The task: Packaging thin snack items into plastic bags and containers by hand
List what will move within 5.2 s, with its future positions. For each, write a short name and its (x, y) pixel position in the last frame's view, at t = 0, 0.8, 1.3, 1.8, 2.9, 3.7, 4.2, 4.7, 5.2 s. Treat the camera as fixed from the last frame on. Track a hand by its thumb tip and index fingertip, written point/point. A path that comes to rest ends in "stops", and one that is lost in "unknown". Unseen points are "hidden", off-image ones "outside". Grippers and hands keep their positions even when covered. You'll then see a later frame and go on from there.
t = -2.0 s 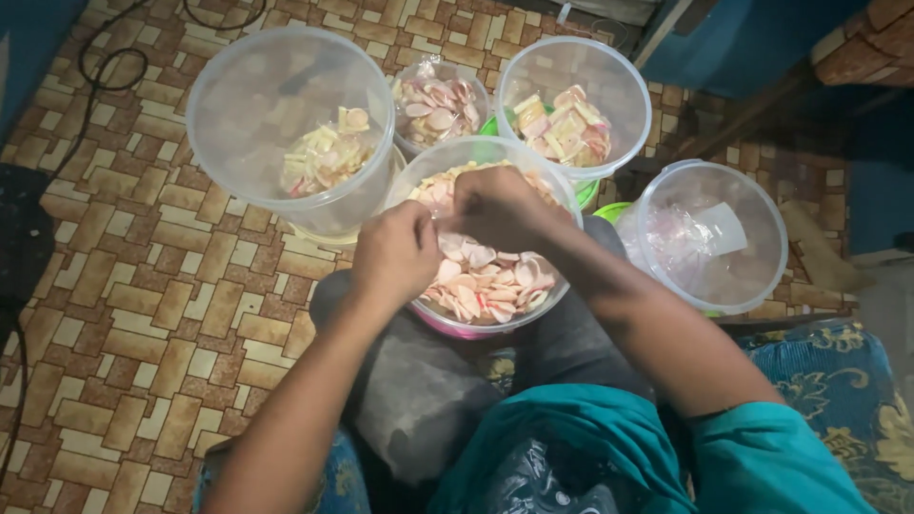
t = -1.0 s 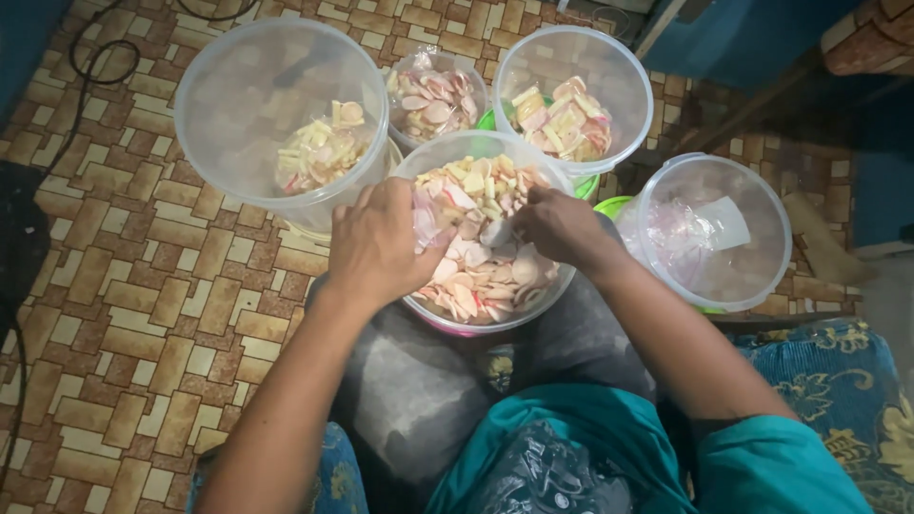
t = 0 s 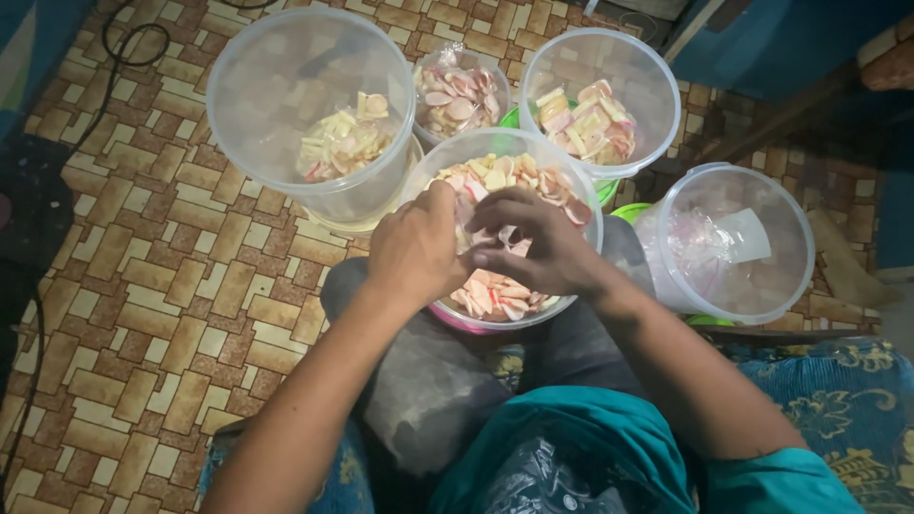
small clear zip bag: (464, 228) (456, 202) (473, 204) (483, 207) (463, 189) (473, 198) (475, 202) (469, 222) (474, 217)
short yellow snack stick: (484, 214) (473, 203) (445, 204) (460, 225) (416, 187) (427, 196) (430, 199) (424, 222) (435, 233)
long yellow snack stick: hidden hidden hidden hidden (552, 208) (542, 202) (536, 201) (498, 209) (484, 208)
left hand: (477, 245)/(446, 212) (475, 217)/(443, 163) (467, 210)/(455, 182) (458, 196)/(463, 186) (437, 195)/(426, 162) (445, 206)/(442, 174) (450, 211)/(448, 177) (473, 218)/(469, 193) (482, 227)/(472, 185)
right hand: (471, 260)/(467, 226) (491, 230)/(493, 214) (512, 201)/(509, 207) (518, 193)/(516, 200) (567, 216)/(558, 195) (558, 202)/(564, 186) (549, 203)/(557, 184) (506, 220)/(517, 203) (492, 218)/(513, 195)

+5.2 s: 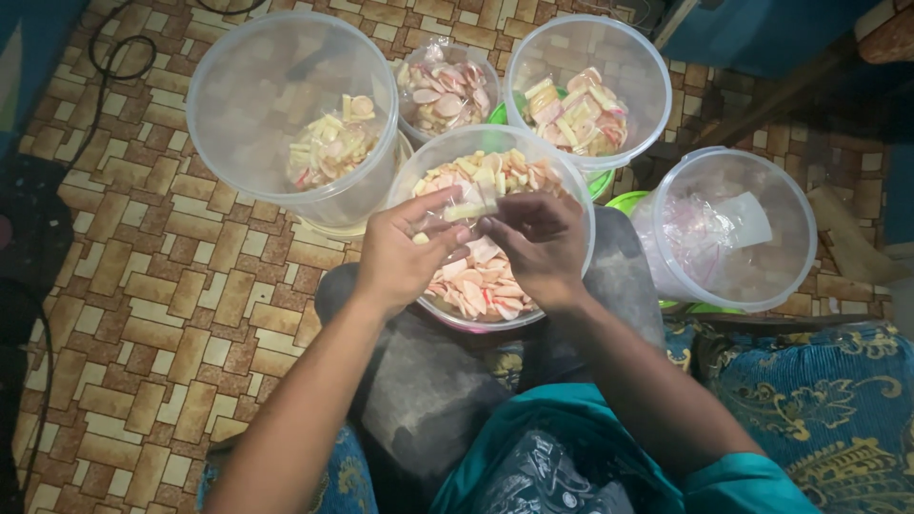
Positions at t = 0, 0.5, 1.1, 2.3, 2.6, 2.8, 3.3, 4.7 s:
small clear zip bag: (460, 220) (460, 224) (463, 231) (465, 215) (455, 196) (426, 180) (404, 162) (437, 195)
short yellow snack stick: (421, 238) (424, 238) (432, 243) (447, 236) (423, 222) (394, 204) (380, 200) hidden
long yellow snack stick: (468, 211) (453, 217) (450, 223) (454, 198) (428, 182) (393, 162) (371, 161) (404, 188)
left hand: (468, 230)/(457, 187) (466, 230)/(464, 190) (475, 240)/(475, 193) (442, 208)/(456, 199) (417, 192)/(421, 180) (382, 171)/(392, 166) (365, 170)/(357, 142) (417, 197)/(405, 171)
right hand: (477, 221)/(497, 196) (481, 221)/(484, 202) (480, 223)/(477, 208) (504, 217)/(494, 185) (537, 198)/(531, 159) (551, 214)/(540, 202) (541, 256)/(534, 240) (522, 183)/(539, 170)

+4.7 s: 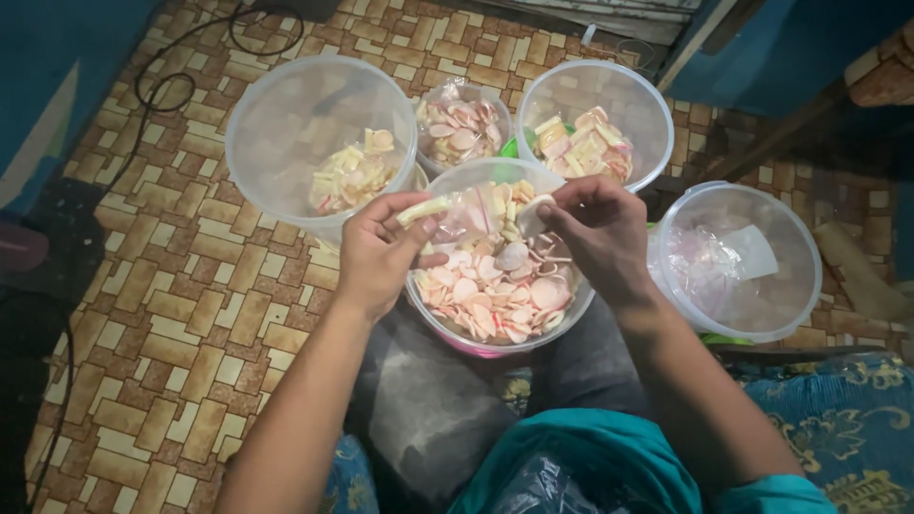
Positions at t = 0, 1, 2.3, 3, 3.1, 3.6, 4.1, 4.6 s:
small clear zip bag: (453, 218) (457, 231) (452, 238) (449, 233) (449, 233) (448, 233) (452, 234) (443, 216)
long yellow snack stick: (423, 211) (435, 235) (426, 235) (422, 229) (422, 228) (426, 219) (437, 222) (413, 210)
round pale pink cracker: (536, 214) (500, 221) (474, 232) (463, 235) (459, 236) (455, 242) (460, 243) (441, 228)
left hand: (434, 219)/(424, 196) (455, 239)/(449, 211) (453, 222)/(445, 201) (451, 217)/(441, 201) (448, 219)/(441, 200) (433, 225)/(436, 193) (442, 232)/(434, 194) (431, 213)/(418, 190)
right hand: (532, 208)/(548, 196) (500, 212)/(519, 204) (487, 235)/(484, 219) (478, 242)/(476, 220) (484, 241)/(485, 214) (479, 244)/(479, 222) (481, 239)/(478, 223) (541, 198)/(535, 174)

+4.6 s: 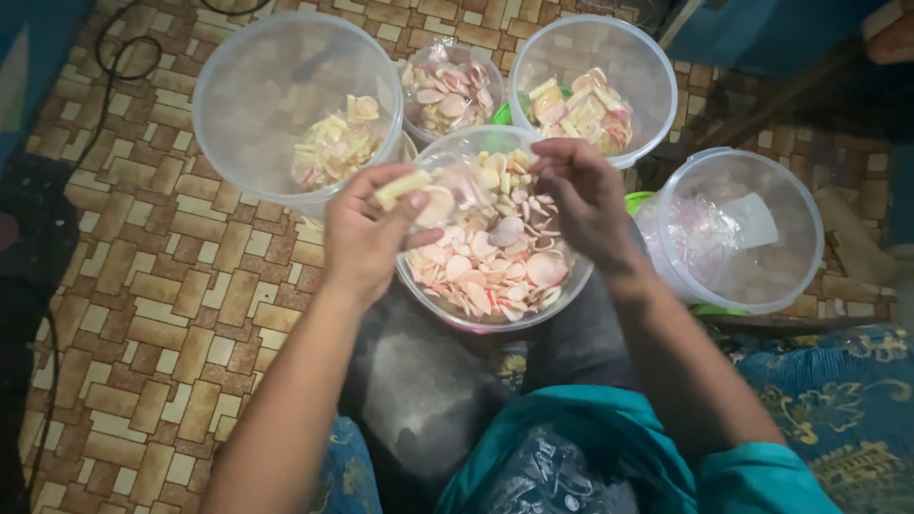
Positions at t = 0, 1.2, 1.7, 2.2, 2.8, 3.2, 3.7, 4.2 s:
small clear zip bag: (436, 193) (401, 175) (401, 181) (436, 203) (442, 214) stops
long yellow snack stick: (403, 187) (368, 182) (369, 184) (401, 202) (414, 211) (412, 217) (407, 215) hidden
round pale pink cracker: (434, 206) (401, 198) (404, 203) (432, 221) (445, 228) (443, 236) stops
short yellow snack stick: hidden hidden (481, 211) (501, 186) (487, 205) (455, 198) (454, 206) (451, 212)
left hand: (422, 189)/(408, 164) (388, 173)/(374, 154) (399, 180)/(379, 158) (422, 202)/(402, 172) (447, 214)/(428, 180) (451, 206)/(436, 180) (445, 197)/(435, 174) (445, 192)/(435, 178)
right hand: (541, 171)/(534, 145) (503, 243)/(503, 238) (479, 217)/(476, 212) (518, 204)/(513, 179) (503, 220)/(501, 202) (481, 206)/(478, 196) (466, 230)/(469, 210) (468, 227)/(466, 214)

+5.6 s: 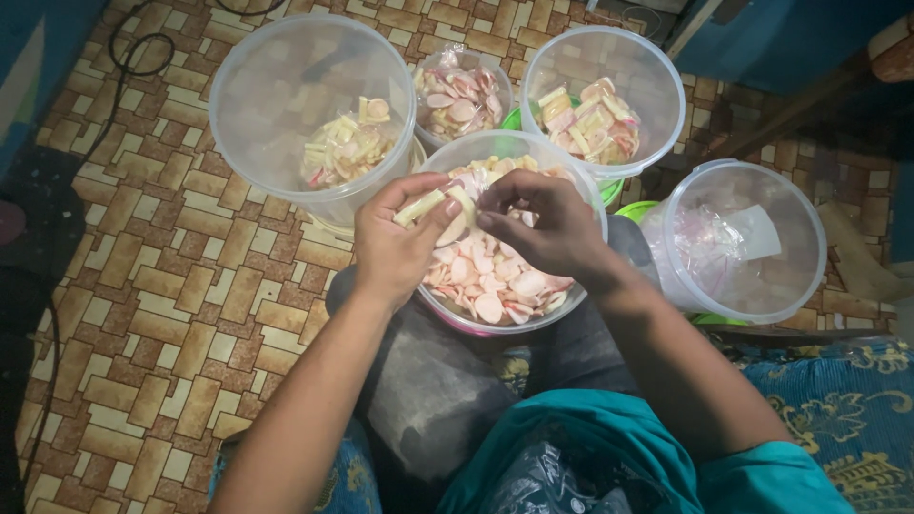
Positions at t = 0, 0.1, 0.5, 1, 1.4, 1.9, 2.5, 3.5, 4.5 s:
round pale pink cracker: (451, 226) (451, 227) (440, 220) (452, 224) (444, 230) (437, 225) (442, 220) (432, 214) (438, 220)
left hand: (453, 198)/(437, 171) (454, 199)/(436, 171) (457, 212)/(439, 170) (448, 193)/(432, 166) (473, 223)/(448, 166) (459, 217)/(442, 169) (464, 215)/(423, 162) (455, 206)/(438, 187) (471, 217)/(441, 186)
right hand: (474, 219)/(478, 204) (474, 218)/(477, 214) (477, 214)/(472, 198) (478, 199)/(479, 202) (480, 199)/(474, 206) (478, 205)/(472, 197) (483, 186)/(478, 191) (469, 210)/(469, 195) (480, 209)/(473, 199)

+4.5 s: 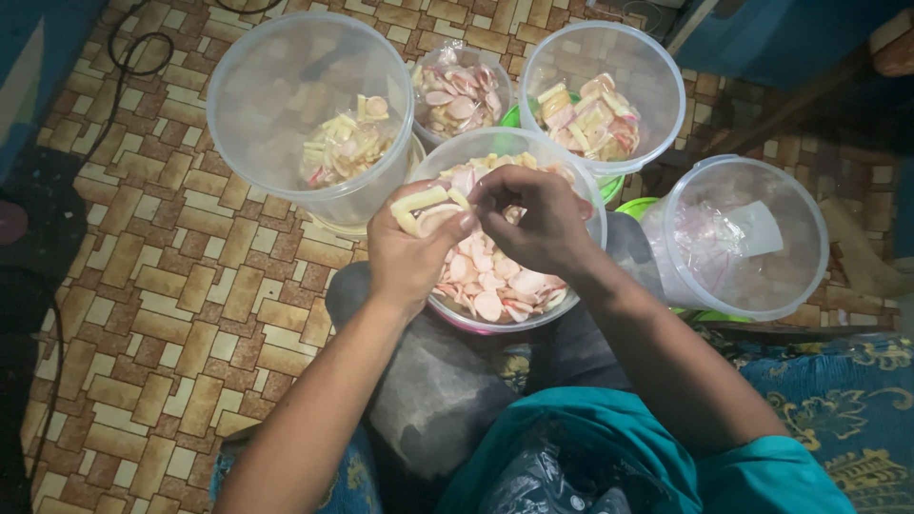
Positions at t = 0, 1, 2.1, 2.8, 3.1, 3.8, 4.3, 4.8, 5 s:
small clear zip bag: (437, 204) (438, 213) (447, 215) (407, 182) (404, 182) (422, 195) (442, 206) (449, 222) (447, 229)
long yellow snack stick: (418, 200) (421, 210) (434, 224) hidden hidden hidden hidden hidden hidden
round pale pink cracker: (437, 218) (437, 226) hidden (406, 201) (406, 203) (420, 214) (438, 230) (441, 243) (440, 250)
short yellow snack stick: (460, 200) (458, 206) (458, 217) (407, 171) (403, 169) (423, 185) (445, 204) (456, 221) (453, 230)
left hand: (470, 215)/(440, 185) (469, 222)/(447, 185) (474, 232)/(455, 179) (399, 168)/(385, 150) (399, 173)/(383, 154) (414, 182)/(404, 161) (440, 202)/(434, 178) (443, 211)/(435, 204) (448, 215)/(423, 197)
right hand: (479, 208)/(471, 198) (467, 211)/(477, 213) (473, 220)/(470, 208) (492, 184)/(493, 177) (505, 228)/(505, 215) (503, 197)/(488, 182) (505, 164)/(491, 141) (497, 180)/(484, 173) (503, 187)/(497, 188)

